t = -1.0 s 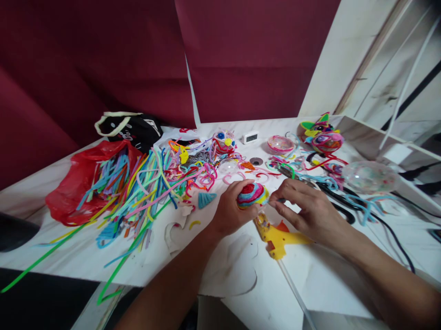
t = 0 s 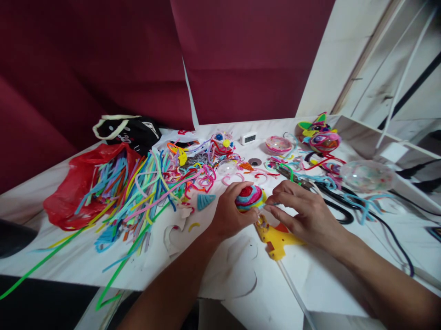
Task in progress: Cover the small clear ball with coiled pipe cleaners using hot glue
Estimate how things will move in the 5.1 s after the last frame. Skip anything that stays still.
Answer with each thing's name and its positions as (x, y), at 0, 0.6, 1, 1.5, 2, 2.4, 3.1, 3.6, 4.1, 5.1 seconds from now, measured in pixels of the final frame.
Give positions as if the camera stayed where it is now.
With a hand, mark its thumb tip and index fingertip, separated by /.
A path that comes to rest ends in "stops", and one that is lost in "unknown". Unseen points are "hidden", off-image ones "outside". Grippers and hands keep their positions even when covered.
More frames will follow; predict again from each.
small ball wrapped in colorful pipe cleaners: (249, 199) (252, 202) (255, 203) (258, 205) (261, 209) (262, 211) (261, 207) (262, 209) (261, 202) (262, 200)
left hand: (253, 210)/(255, 186) (256, 212)/(258, 186) (256, 216)/(261, 188) (257, 221)/(265, 191) (257, 224)/(269, 193) (261, 227)/(268, 195) (261, 223)/(262, 188) (262, 226)/(263, 187) (256, 213)/(252, 179) (258, 211)/(250, 181)
right hand: (270, 207)/(268, 208) (277, 203)/(276, 203) (277, 205)/(276, 204) (278, 210)/(278, 207) (280, 217)/(281, 210) (281, 221)/(284, 210) (279, 214)/(276, 203) (281, 216)/(268, 208) (277, 210)/(265, 194) (275, 209)/(268, 194)

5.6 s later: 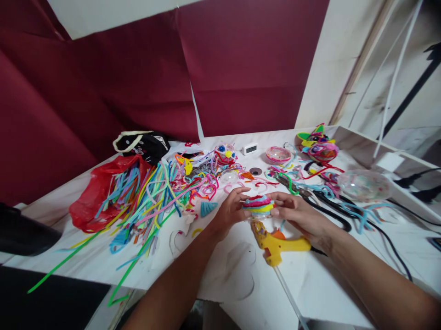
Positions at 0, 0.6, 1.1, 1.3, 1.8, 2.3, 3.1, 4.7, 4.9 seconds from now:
small ball wrapped in colorful pipe cleaners: (258, 206) (257, 202) (254, 205) (254, 206) (252, 204) (237, 190) (232, 189) (245, 196) (246, 195)
yellow hot glue gun: (273, 245) (273, 245) (273, 245) (273, 245) (273, 245) (273, 245) (285, 248) hidden hidden
left hand: (252, 215)/(250, 191) (257, 213)/(252, 193) (262, 219)/(253, 200) (262, 219)/(255, 200) (259, 215)/(251, 197) (245, 195)/(235, 184) (242, 195)/(231, 184) (255, 210)/(239, 184) (255, 210)/(240, 184)
right hand: (269, 213)/(265, 201) (265, 212)/(265, 197) (261, 217)/(263, 201) (262, 218)/(262, 201) (267, 210)/(267, 194) (288, 234)/(274, 227) (304, 254)/(279, 240) unknown

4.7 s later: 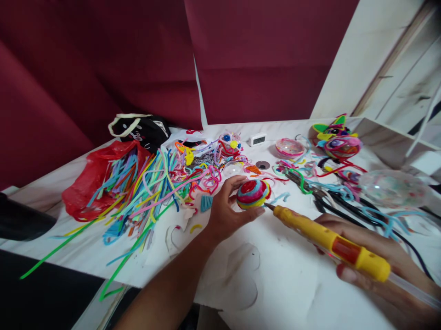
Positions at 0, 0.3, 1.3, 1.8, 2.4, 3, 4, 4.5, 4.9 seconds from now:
left hand: (264, 212)/(246, 180) (264, 212)/(247, 180) (266, 212)/(248, 182) (266, 213)/(248, 182) (266, 213)/(248, 183) (266, 213)/(248, 183) (267, 217)/(251, 184) stops

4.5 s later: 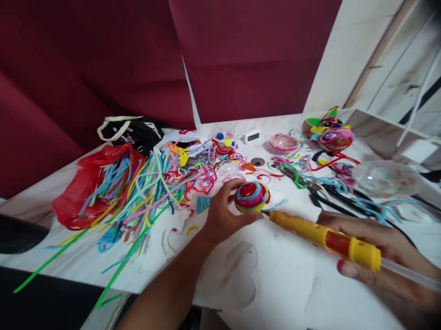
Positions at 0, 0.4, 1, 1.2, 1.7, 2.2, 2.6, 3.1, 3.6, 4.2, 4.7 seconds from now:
small ball wrapped in colorful pipe cleaners: (252, 197) (252, 197) (252, 196) (252, 197) (252, 197) (251, 196) (244, 187) (243, 189) (250, 197) (255, 201) (257, 200)
yellow hot glue gun: (324, 237) (325, 236) (330, 231) (331, 229) (331, 230) (332, 225) (310, 202) (288, 224) stops
left hand: (263, 218)/(245, 184) (263, 218)/(245, 183) (263, 217)/(244, 183) (263, 216)/(244, 183) (262, 216)/(244, 183) (260, 215)/(243, 183) (249, 205)/(235, 177) (249, 207)/(234, 179) (260, 217)/(245, 187) (263, 220)/(251, 190) (262, 220)/(251, 190)
right hand: (332, 264)/(321, 248) (333, 263)/(322, 247) (336, 257)/(326, 240) (336, 254)/(328, 238) (336, 254)/(327, 238) (334, 252)/(327, 230) (313, 217)/(316, 207) (298, 221)/(296, 204) (281, 207)/(281, 204) (275, 203)/(280, 205) (279, 206)/(283, 204)

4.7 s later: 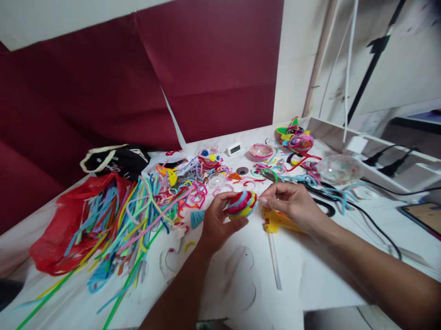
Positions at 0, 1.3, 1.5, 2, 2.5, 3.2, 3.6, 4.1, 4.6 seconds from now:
small ball wrapped in colorful pipe cleaners: (242, 204) (252, 218) (252, 218) (251, 206) (247, 200) (244, 202) (244, 202) (248, 201) (248, 204)
left hand: (249, 220)/(237, 197) (252, 242)/(248, 208) (250, 240)/(249, 209) (247, 221)/(234, 200) (239, 207)/(234, 201) (241, 208)/(232, 202) (240, 208)/(231, 200) (245, 217)/(248, 202) (246, 218)/(250, 208)
right hand: (258, 204)/(263, 204) (270, 220)/(264, 208) (270, 220)/(258, 210) (268, 209)/(261, 198) (261, 204)/(259, 194) (253, 209)/(256, 197) (253, 209)/(257, 197) (259, 203)/(261, 196) (258, 204)/(260, 198)

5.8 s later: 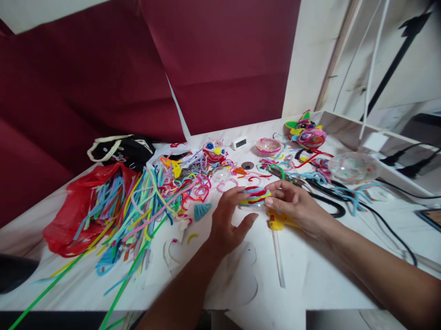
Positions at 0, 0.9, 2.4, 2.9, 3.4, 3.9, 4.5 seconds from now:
small ball wrapped in colorful pipe cleaners: (254, 198) (249, 202) (245, 205) (245, 205) (245, 205) (231, 192) (226, 190)
left hand: (253, 216)/(250, 197) (256, 214)/(242, 193) (255, 214)/(242, 194) (253, 214)/(240, 194) (253, 216)/(242, 195) (237, 200)/(225, 185) (233, 200)/(218, 182)
right hand: (264, 201)/(268, 192) (259, 216)/(265, 198) (262, 213)/(268, 210) (269, 211)/(271, 215) (268, 204)/(269, 210) (279, 208)/(272, 205) (296, 223)/(288, 212)

